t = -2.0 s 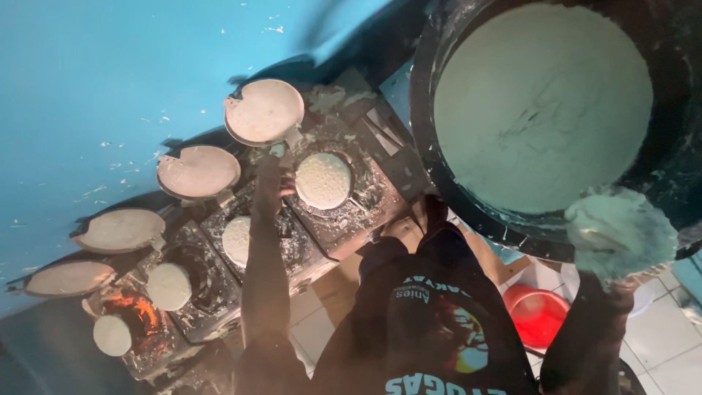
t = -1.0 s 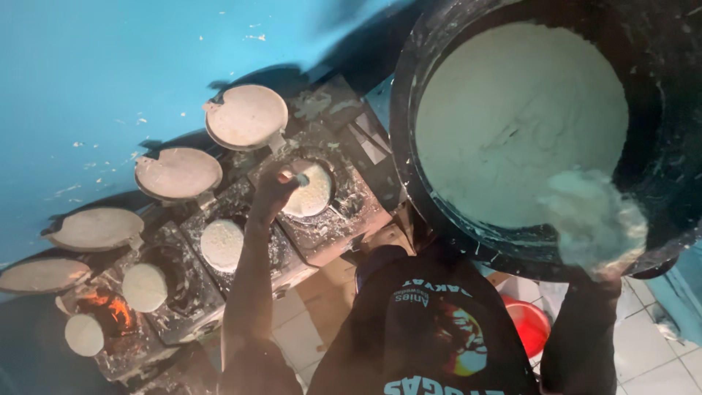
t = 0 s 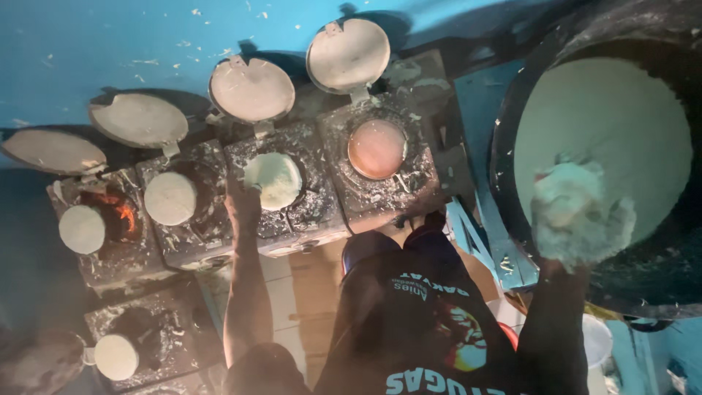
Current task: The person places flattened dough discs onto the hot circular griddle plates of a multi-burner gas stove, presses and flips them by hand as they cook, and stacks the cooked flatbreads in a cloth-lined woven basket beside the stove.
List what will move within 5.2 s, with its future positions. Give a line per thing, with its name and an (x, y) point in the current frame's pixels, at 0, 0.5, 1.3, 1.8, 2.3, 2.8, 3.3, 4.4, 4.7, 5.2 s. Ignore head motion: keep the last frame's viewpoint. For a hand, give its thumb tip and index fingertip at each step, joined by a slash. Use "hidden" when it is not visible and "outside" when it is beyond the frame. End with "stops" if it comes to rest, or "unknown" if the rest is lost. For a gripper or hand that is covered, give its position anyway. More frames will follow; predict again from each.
lump of wet white dough: (578, 211) (609, 250) (551, 206) (370, 150) (363, 169) (385, 135) (448, 143) (286, 179) (278, 180) (279, 177)
thin round flatbread: (273, 181) (273, 180) (273, 180) (273, 180) (273, 180) (273, 180) (273, 180) (180, 192) stops
left hand: (251, 186)/(238, 167) (376, 160)/(360, 124) (356, 210)/(349, 191) (310, 193)/(285, 174) (309, 203)/(291, 182) (299, 204)/(288, 184) (310, 203)/(285, 184) (189, 219)/(187, 206) (198, 226)/(195, 204) (214, 209)/(188, 190)
right hand: (579, 199)/(582, 168) (633, 247)/(641, 218) (543, 197)/(547, 168) (348, 169)/(346, 148) (354, 180)/(352, 159) (385, 152)/(383, 132) (461, 138)/(450, 121) (271, 187)/(272, 169) (258, 189)/(260, 171) (272, 179)/(275, 163)

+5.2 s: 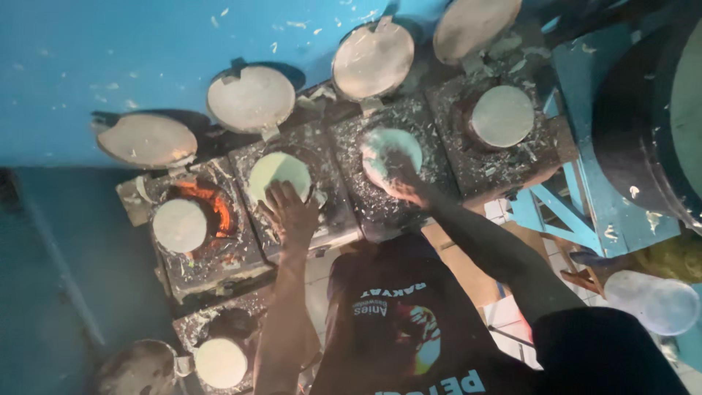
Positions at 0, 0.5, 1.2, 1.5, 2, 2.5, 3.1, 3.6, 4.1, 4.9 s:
lump of wet white dough: (384, 157) (424, 118) (470, 142) (432, 174) (338, 169) (288, 158) (287, 171) (278, 188) (293, 164) (318, 152)
thin round flatbread: (279, 180) (276, 178) (276, 177) (265, 184) (193, 364) (215, 361) (207, 363) stops
left hand: (311, 195)/(283, 177) (302, 195)/(284, 185) (288, 177)/(279, 172) (259, 183)/(258, 178) outside/(182, 388) (251, 361)/(234, 350) (257, 360)/(220, 353) (241, 341)/(217, 342) (214, 211)/(153, 205) (129, 252)/(138, 238)
right hand: (378, 159)/(377, 142) (410, 130)/(409, 118) (486, 134)/(462, 141) (429, 149)/(404, 162) (323, 148)/(312, 163) (278, 175)/(277, 156) (282, 198)/(270, 184) (273, 196)/(259, 183) (279, 177)/(276, 169) (318, 124)/(304, 140)

